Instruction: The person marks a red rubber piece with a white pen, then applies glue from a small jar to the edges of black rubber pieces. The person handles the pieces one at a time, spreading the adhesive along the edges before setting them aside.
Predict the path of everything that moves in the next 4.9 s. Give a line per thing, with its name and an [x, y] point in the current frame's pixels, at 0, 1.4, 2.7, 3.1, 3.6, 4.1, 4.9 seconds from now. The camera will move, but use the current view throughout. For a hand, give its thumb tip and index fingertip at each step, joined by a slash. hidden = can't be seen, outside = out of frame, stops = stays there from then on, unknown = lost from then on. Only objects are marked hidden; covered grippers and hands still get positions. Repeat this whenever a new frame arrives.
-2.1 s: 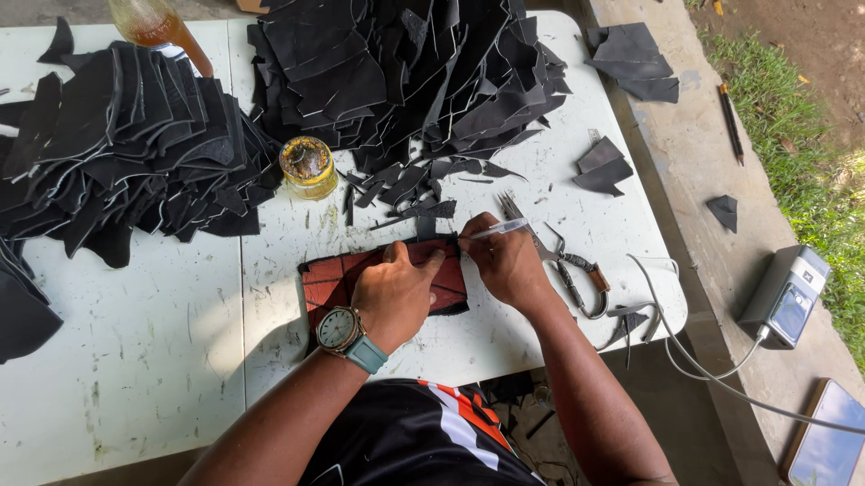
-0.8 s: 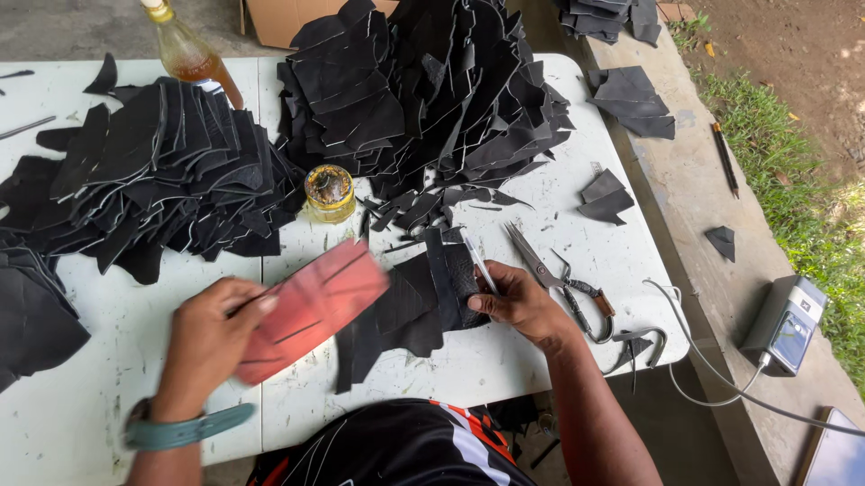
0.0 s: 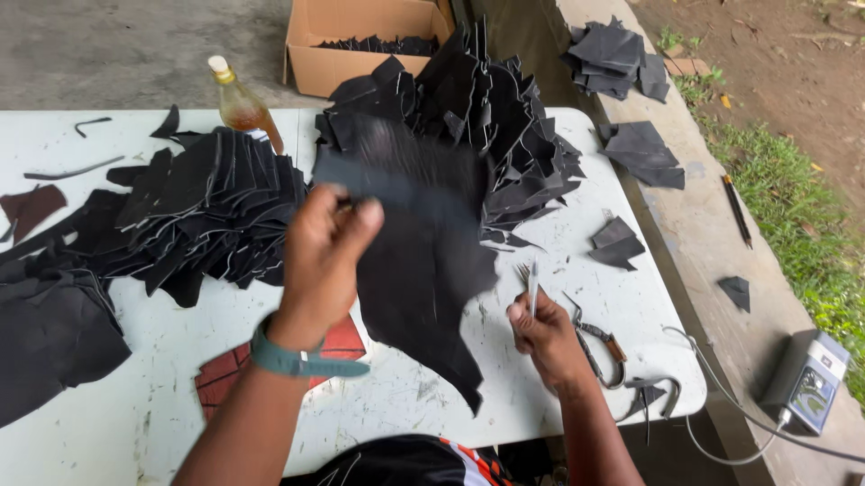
red rubber piece with black lines: [277, 364] [307, 367] [314, 370] stops
white pen: [532, 290] [484, 343] [398, 318] [296, 308] [330, 310] [428, 318] [393, 340]
black patchwork rubber sheet with strip: [412, 243] [383, 168] stops
bunch of black rubber trimmings: [449, 260] [449, 260] [449, 260] [441, 274] [448, 291] [448, 339] [461, 356]
left hand: [372, 221]/[369, 211] [337, 405]/[289, 342] [403, 335]/[399, 313] [309, 289]/[317, 290] [345, 312]/[345, 302] [413, 309]/[425, 290] [395, 345]/[393, 326]
right hand: [511, 310]/[518, 318] [471, 349]/[476, 358] [429, 368]/[429, 347] [447, 282]/[468, 266] [398, 299]/[407, 254] [454, 278]/[461, 247] [465, 266]/[464, 233]

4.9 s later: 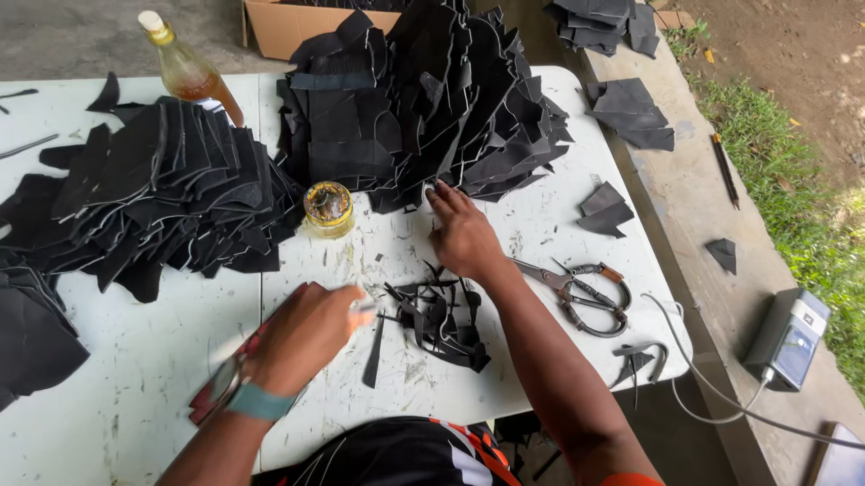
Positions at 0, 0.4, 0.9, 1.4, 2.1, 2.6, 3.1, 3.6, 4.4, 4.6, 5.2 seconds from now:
red rubber piece with black lines: [236, 371] [236, 371] [236, 371] [236, 371] [347, 333] [375, 324] [357, 327] [403, 319] [398, 288] stops
white pen: [359, 309] [369, 328] [379, 291] [477, 384] [353, 341] [402, 321] [474, 293] [569, 226] [565, 236] stops
bunch of black rubber trimmings: [439, 321] [439, 321] [432, 319] [498, 413] hidden hidden hidden hidden hidden hidden hidden
small glass glue jar: [328, 212] [328, 212] [328, 212] [328, 212] [328, 212] [328, 212] [328, 212] [328, 212] [333, 226] [332, 245] [454, 238]
glue-crusted yellow jar lid: [327, 201] [327, 201] [327, 201] [327, 201] [327, 201] [327, 201] [327, 201] [327, 201] [331, 212] [335, 226] [494, 331]
left hand: [362, 315]/[358, 294] [376, 337]/[356, 332] [361, 292]/[362, 287] [470, 397]/[480, 379] [349, 339]/[356, 303] [373, 316]/[400, 301] [482, 299]/[493, 247] [423, 353]/[418, 292] [380, 321]/[352, 267] [371, 269]/[324, 208] [471, 268]/[457, 222]
right hand: [433, 226]/[430, 191] [444, 238]/[450, 202] [402, 269]/[381, 234] [526, 412]/[512, 399] [502, 400]/[501, 393] [545, 352]/[560, 329] [450, 343]/[447, 322] [581, 239]/[574, 225] [318, 232]/[314, 172] [329, 256]/[325, 200] [497, 358]/[490, 304]

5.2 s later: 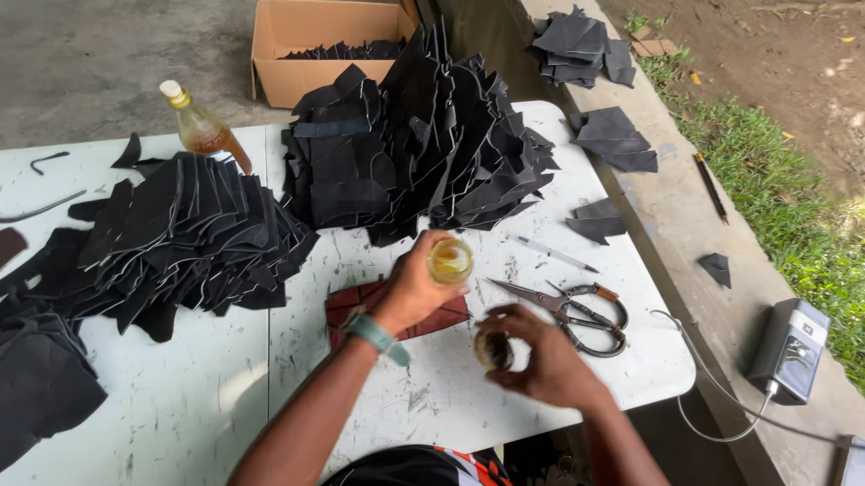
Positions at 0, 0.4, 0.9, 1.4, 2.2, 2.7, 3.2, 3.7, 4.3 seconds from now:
small glass glue jar: [449, 262] [476, 250] [463, 255] stops
glue-crusted yellow jar lid: [492, 350] [475, 345] [419, 313] [473, 347] [488, 336] stops
glass bottle of amber glue: [210, 135] [210, 135] [217, 153] [225, 116] [526, 283] [558, 219] [569, 194] [566, 187] [563, 186]
cream bottle cork: [170, 89] [170, 89] [183, 110] [166, 44] [318, 128] [400, 172] [442, 208] [463, 217] [464, 215]
left hand: [467, 289]/[452, 246] [478, 293]/[458, 215] [226, 133]/[203, 131] [218, 88]/[207, 77] [499, 258]/[472, 250] [388, 168]/[396, 173] [443, 213]/[444, 196] [461, 226]/[458, 206] [462, 226]/[458, 208]
right hand: [495, 376]/[486, 323] [469, 371]/[467, 323] [414, 338]/[415, 298] [470, 377]/[460, 318] [516, 310]/[523, 233] [577, 235]/[559, 178] [588, 203]/[546, 170] stops

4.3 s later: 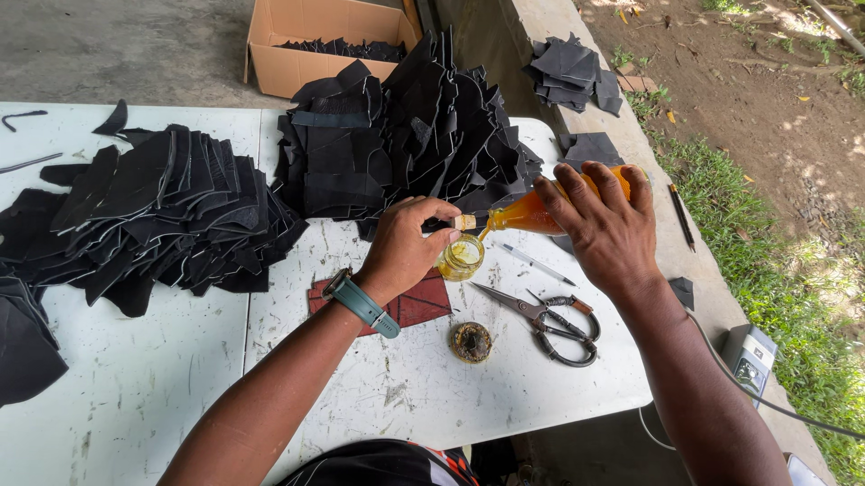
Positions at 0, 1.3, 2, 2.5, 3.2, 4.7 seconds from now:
glass bottle of amber glue: [557, 207] [552, 208] [554, 211] [554, 209] [563, 206] [551, 237]
cream bottle cork: [465, 221] [469, 222] [482, 219] [484, 217] [492, 210] [597, 203]
left hand: [457, 234]/[455, 216] [461, 233]/[460, 217] [478, 227]/[476, 214] [488, 224]/[482, 214] [495, 219]/[491, 209] [387, 339]/[382, 297]
right hand: [578, 223]/[537, 186] [573, 216]/[535, 182] [550, 227]/[544, 183] [547, 226]/[539, 183] [558, 224]/[553, 178] [514, 257]/[555, 212]

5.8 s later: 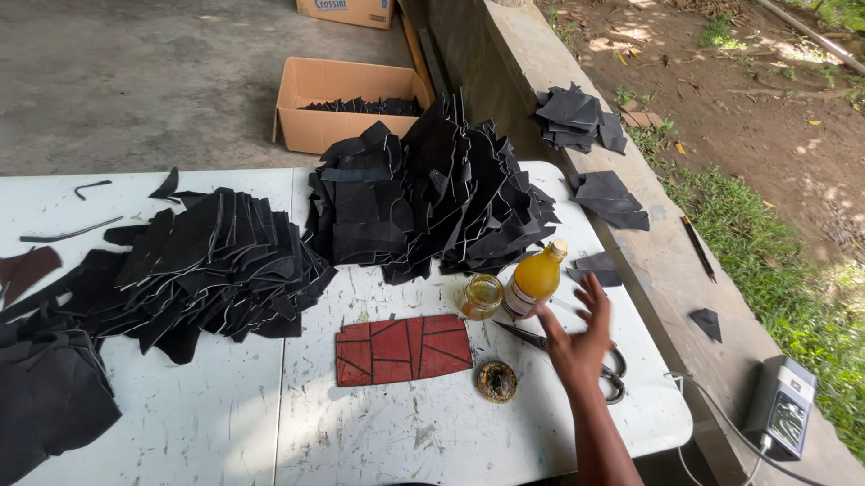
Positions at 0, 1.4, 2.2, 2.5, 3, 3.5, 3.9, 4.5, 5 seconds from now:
red rubber piece with black lines: [403, 350] [447, 390] [517, 412] [541, 412] stops
small stack of black rubber pieces: hidden hidden [160, 230] [174, 222] [159, 202] [380, 365] [393, 339] [388, 356] [393, 380]
left hand: outside/[439, 422] [378, 327]/[402, 322] [289, 326]/[289, 319] [214, 217]/[194, 208] [155, 206]/[149, 205] [345, 337]/[352, 322] [376, 348]/[380, 333] [378, 363]/[376, 343] [373, 387]/[370, 372]
right hand: [535, 312]/[589, 280] [461, 377]/[468, 350] [536, 386]/[538, 350] [456, 379]/[451, 352] [445, 385]/[438, 360] [394, 368]/[402, 308] [425, 339]/[453, 314] [434, 358]/[448, 351] [429, 363]/[448, 358]

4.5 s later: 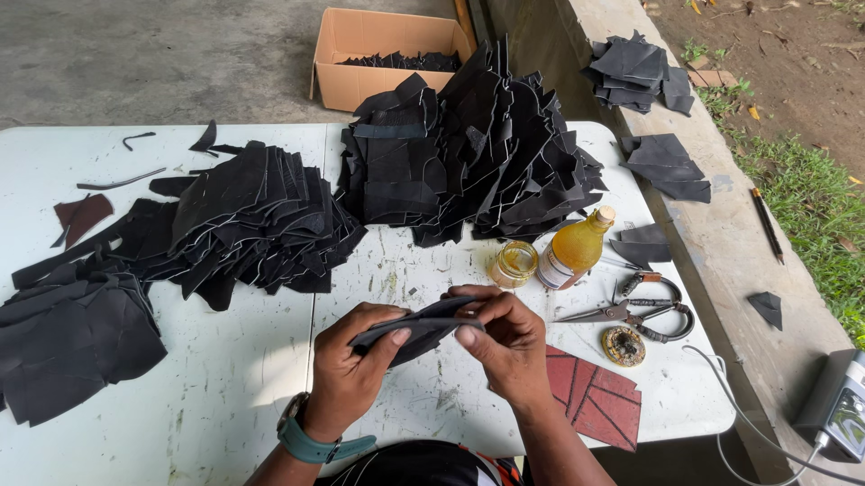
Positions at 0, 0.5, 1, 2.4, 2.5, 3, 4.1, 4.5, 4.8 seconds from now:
small stack of black rubber pieces: [416, 328] [422, 352] [432, 340] [425, 358] [420, 358] [393, 349] [407, 342] [413, 333] [421, 330]
left hand: [407, 335]/[406, 316] [402, 357]/[399, 342] [402, 353]/[391, 346] [397, 353]/[378, 332] [404, 359]/[388, 335] [385, 357]/[370, 354] [399, 357]/[381, 359] [408, 356]/[394, 356] [413, 356]/[400, 357]
right hand: [463, 333]/[477, 328] [458, 338]/[478, 335] [467, 333]/[487, 331] [469, 335]/[499, 310] [461, 337]/[491, 308] [514, 295]/[520, 244] [528, 293]/[489, 269] [531, 328]/[513, 286] [500, 354]/[473, 296]

